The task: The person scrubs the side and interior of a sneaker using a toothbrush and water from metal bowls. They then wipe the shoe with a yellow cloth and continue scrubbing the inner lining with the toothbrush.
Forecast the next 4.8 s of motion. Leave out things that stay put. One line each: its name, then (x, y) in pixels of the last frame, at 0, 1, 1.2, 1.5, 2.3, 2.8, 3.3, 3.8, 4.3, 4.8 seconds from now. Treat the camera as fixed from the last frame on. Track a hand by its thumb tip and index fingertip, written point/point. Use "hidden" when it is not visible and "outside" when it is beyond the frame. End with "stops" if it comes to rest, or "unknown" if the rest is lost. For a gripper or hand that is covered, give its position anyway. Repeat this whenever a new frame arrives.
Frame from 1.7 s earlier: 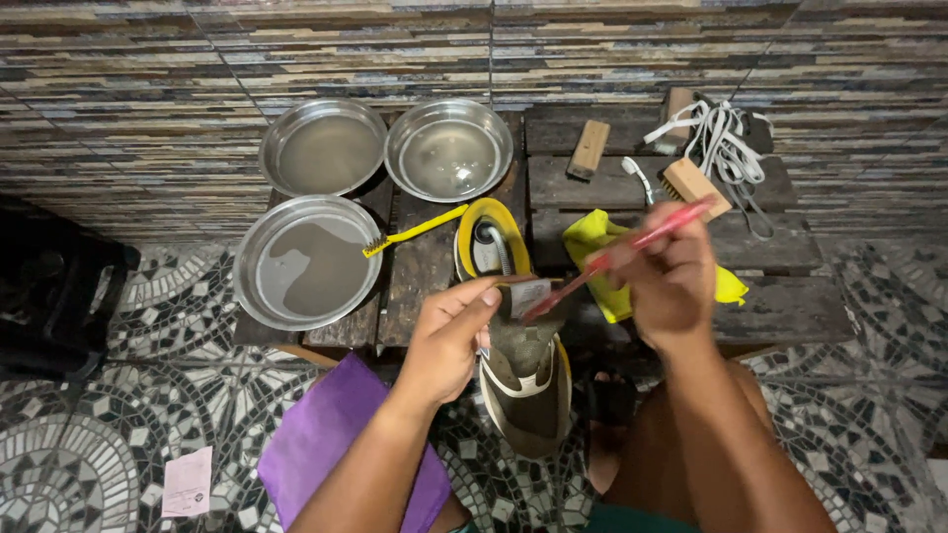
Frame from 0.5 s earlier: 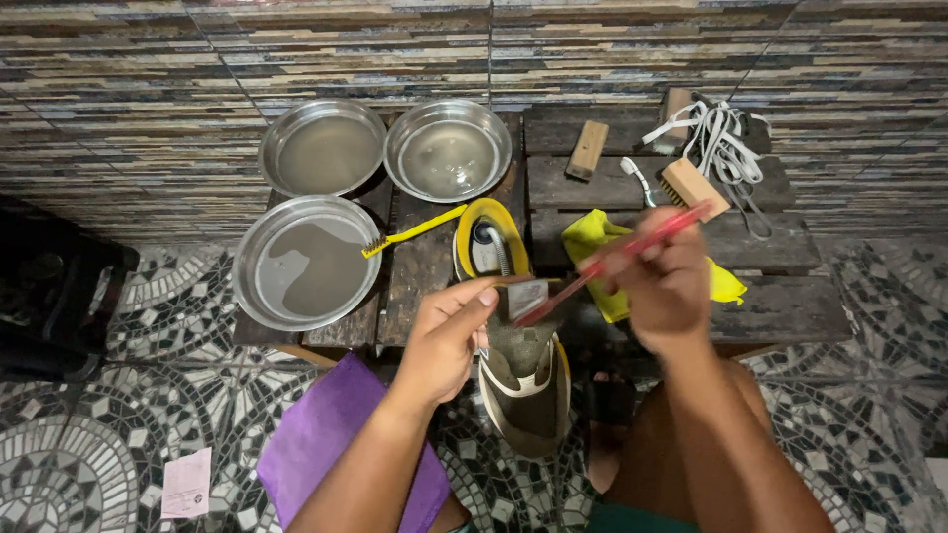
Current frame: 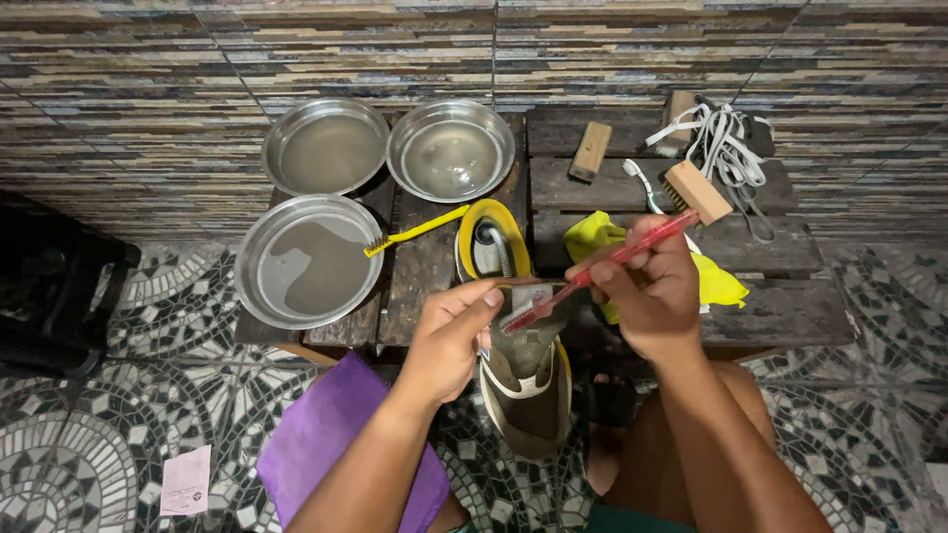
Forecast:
red toothbrush: (600, 269) (627, 255) (629, 260) (610, 271) (635, 254) (606, 270) (643, 243) (607, 268) (645, 248) (636, 241)
left hand: (494, 297)/(515, 284) (493, 299)/(511, 282) (493, 295)/(516, 282) (500, 296)/(523, 282) (493, 296)/(513, 283) (496, 292)/(520, 278) (496, 291)/(517, 277) (492, 294)/(513, 285) (498, 282)/(514, 266) (502, 284)/(525, 275)
right hand: (597, 255)/(634, 245) (614, 250)/(649, 241) (612, 258)/(649, 243) (601, 264)/(638, 242) (620, 248)/(658, 228) (598, 258)/(638, 246) (632, 238)/(669, 225) (598, 259)/(639, 240) (628, 244)/(660, 231) (647, 226)/(674, 224)

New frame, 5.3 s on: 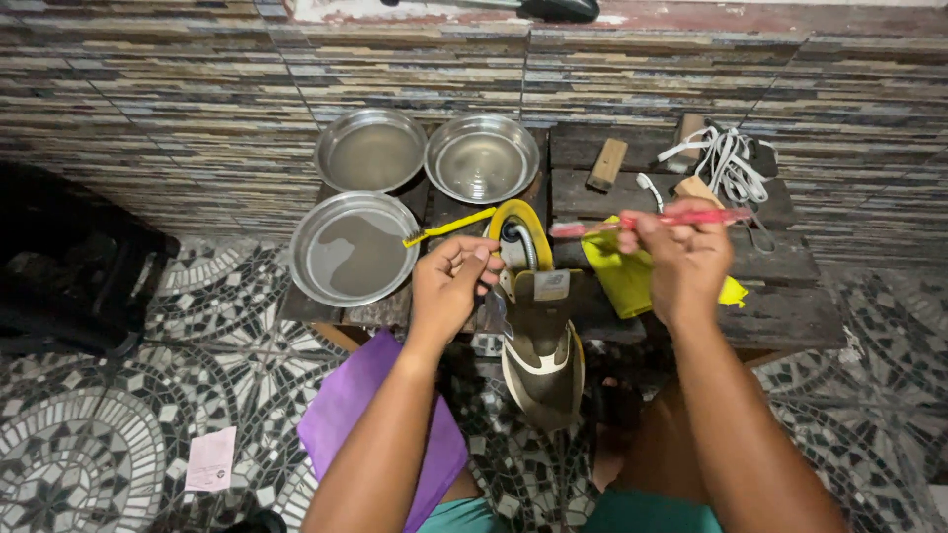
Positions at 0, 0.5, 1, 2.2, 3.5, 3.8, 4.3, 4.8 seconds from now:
red toothbrush: (650, 222) (560, 154) (535, 161) (534, 187) (535, 166) (544, 162) (544, 189) (554, 155)
left hand: (485, 250)/(495, 244) (513, 250)/(518, 215) (512, 227)/(507, 204) (510, 231)/(509, 219) (506, 237)/(507, 209) (508, 241)/(507, 219) (512, 230)/(498, 185) (476, 194)/(475, 179)
right hand: (642, 214)/(668, 209) (554, 144)/(557, 144) (554, 157)/(537, 153) (560, 194)/(542, 188) (551, 181)/(552, 201) (561, 179)/(558, 200) (558, 189)/(557, 206) (569, 177)/(554, 195)

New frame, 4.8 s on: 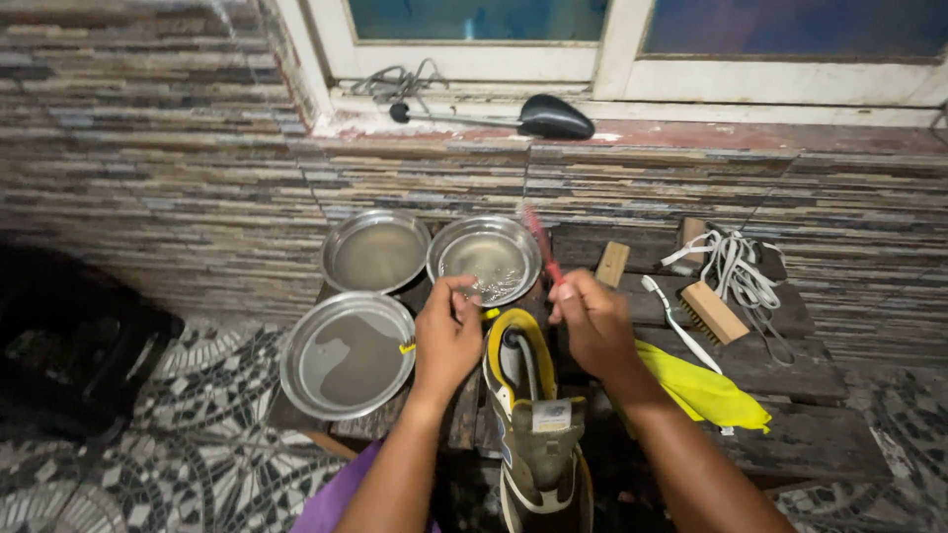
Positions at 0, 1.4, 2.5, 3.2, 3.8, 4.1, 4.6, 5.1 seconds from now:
red toothbrush: (551, 266) (594, 299) (611, 379) (589, 382) (588, 373) (586, 374) (593, 361) (584, 367)
left hand: (472, 303)/(471, 287) (546, 407)/(524, 390) (511, 421)/(514, 413) (517, 418)/(510, 409) stops
right hand: (566, 290)/(552, 305) (615, 317)/(613, 311) (605, 377)/(613, 372) (589, 382)/(594, 373) (586, 374)/(593, 364) (590, 370)/(595, 360) (586, 369)/(589, 359) (580, 366)/(586, 359)

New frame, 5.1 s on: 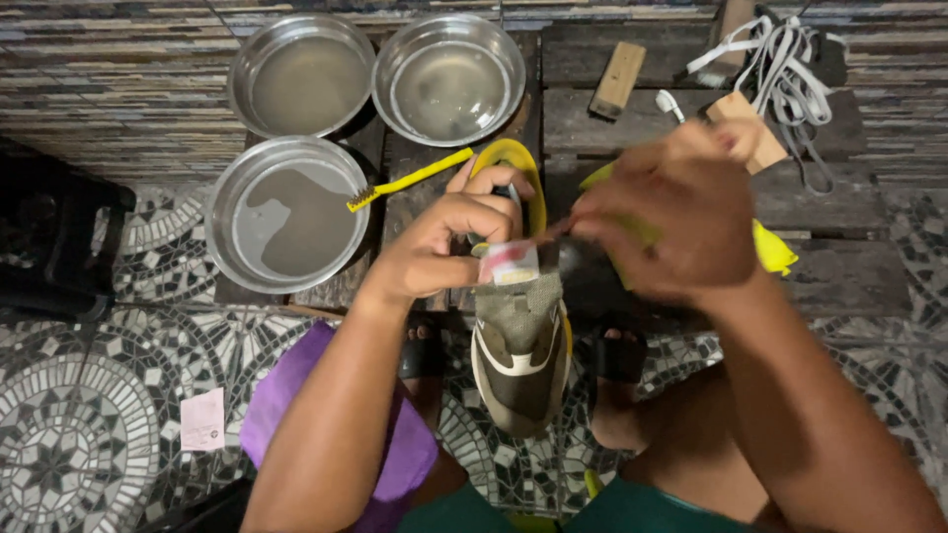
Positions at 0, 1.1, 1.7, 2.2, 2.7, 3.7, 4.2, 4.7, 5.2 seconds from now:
red toothbrush: (581, 218) (569, 239) (587, 214) (584, 229) (586, 225) (639, 203) (655, 272) (621, 261) (616, 260)
olive sneaker with yellow lining: (518, 292) (517, 294) (516, 294) (516, 292) (517, 295) (522, 309) (513, 317) (512, 308) (516, 306)
left hand: (488, 287)/(484, 267) (458, 285)/(472, 254) (453, 285)/(469, 258) (459, 284)/(468, 258) (458, 282)/(464, 253) (487, 289)/(480, 283) (501, 277)/(520, 261) (506, 278)/(522, 269) (490, 276)/(505, 268)
right hand: (575, 217)/(584, 206) (547, 237)/(565, 229) (568, 227)/(580, 210) (572, 240)/(580, 223) (580, 228)/(588, 210) (640, 200)/(654, 197) (650, 262)/(651, 261) (625, 259)/(625, 257) (616, 253)/(611, 251)

